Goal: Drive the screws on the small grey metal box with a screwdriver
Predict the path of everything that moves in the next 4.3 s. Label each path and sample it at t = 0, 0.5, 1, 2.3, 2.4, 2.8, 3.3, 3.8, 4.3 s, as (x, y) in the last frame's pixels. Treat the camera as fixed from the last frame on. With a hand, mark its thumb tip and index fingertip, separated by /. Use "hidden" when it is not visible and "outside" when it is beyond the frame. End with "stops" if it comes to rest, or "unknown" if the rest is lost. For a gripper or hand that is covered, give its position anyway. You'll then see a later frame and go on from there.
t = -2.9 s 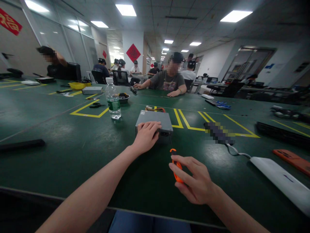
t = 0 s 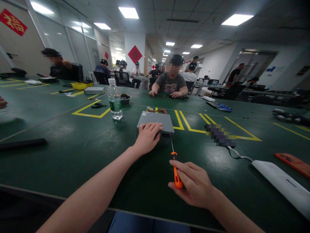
orange and black screwdriver: (175, 164) (176, 164) (175, 164) (177, 163) (177, 163) (168, 164) (165, 163) stops
right hand: (172, 184)/(174, 176) (173, 184)/(173, 174) (172, 186)/(174, 175) (173, 182)/(174, 169) (175, 182)/(175, 169) (167, 187)/(167, 171) (164, 188)/(163, 170) (161, 187)/(161, 171) (161, 190)/(160, 172)

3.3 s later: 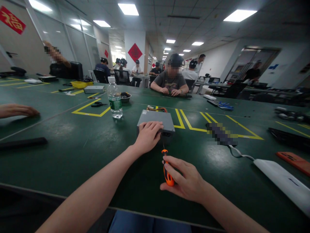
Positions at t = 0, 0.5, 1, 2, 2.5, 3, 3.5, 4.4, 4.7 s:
right hand: (164, 187)/(163, 169) (162, 187)/(161, 170) (162, 189)/(161, 171) (161, 187)/(162, 174) (160, 186)/(162, 175) (160, 188)/(161, 173) (161, 186)/(162, 173) (160, 185)/(161, 175) (162, 184)/(158, 174)

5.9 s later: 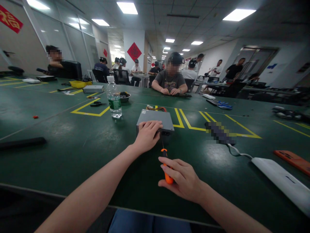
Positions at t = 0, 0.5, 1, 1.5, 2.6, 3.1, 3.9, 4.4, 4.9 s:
right hand: (162, 184)/(162, 170) (159, 185)/(161, 172) (159, 186)/(158, 170) (159, 185)/(156, 171) (158, 186)/(160, 174) (159, 185)/(160, 171) (159, 184)/(161, 172) (160, 183)/(162, 169) (163, 176)/(166, 166)

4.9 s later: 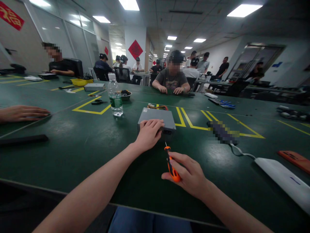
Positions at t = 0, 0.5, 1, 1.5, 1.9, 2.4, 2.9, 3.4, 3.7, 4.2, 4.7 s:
orange and black screwdriver: (170, 159) (177, 156) (183, 162) (187, 159) (181, 159) (181, 159) (178, 160) stops
right hand: (165, 175)/(168, 165) (172, 168)/(176, 163) (180, 163)/(180, 166) (185, 160)/(184, 163) (174, 170)/(175, 163) (177, 180)/(178, 162) (173, 183)/(177, 168) (172, 183)/(174, 167) (176, 181)/(171, 165) stops

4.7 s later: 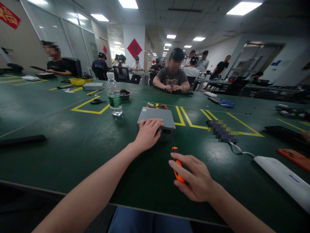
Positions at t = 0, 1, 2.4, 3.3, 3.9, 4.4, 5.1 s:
orange and black screwdriver: (176, 159) (174, 160) (166, 159) (163, 158) stops
right hand: (177, 181)/(171, 165) (173, 182)/(169, 166) (166, 182)/(164, 166) (164, 183)/(157, 168) (162, 183)/(157, 170) (161, 181)/(158, 173) (160, 183)/(162, 173)

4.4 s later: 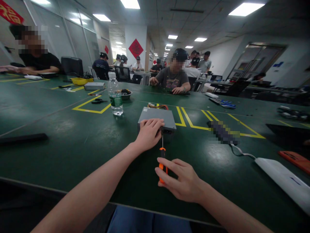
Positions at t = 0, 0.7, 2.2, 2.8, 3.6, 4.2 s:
orange and black screwdriver: (163, 159) (164, 159) (163, 159) (165, 160) (165, 159) (174, 159)
right hand: (161, 181)/(158, 173) (160, 183)/(162, 173) (162, 183)/(159, 168) (161, 182)/(162, 170) (162, 181)/(161, 165) (172, 171)/(174, 167)

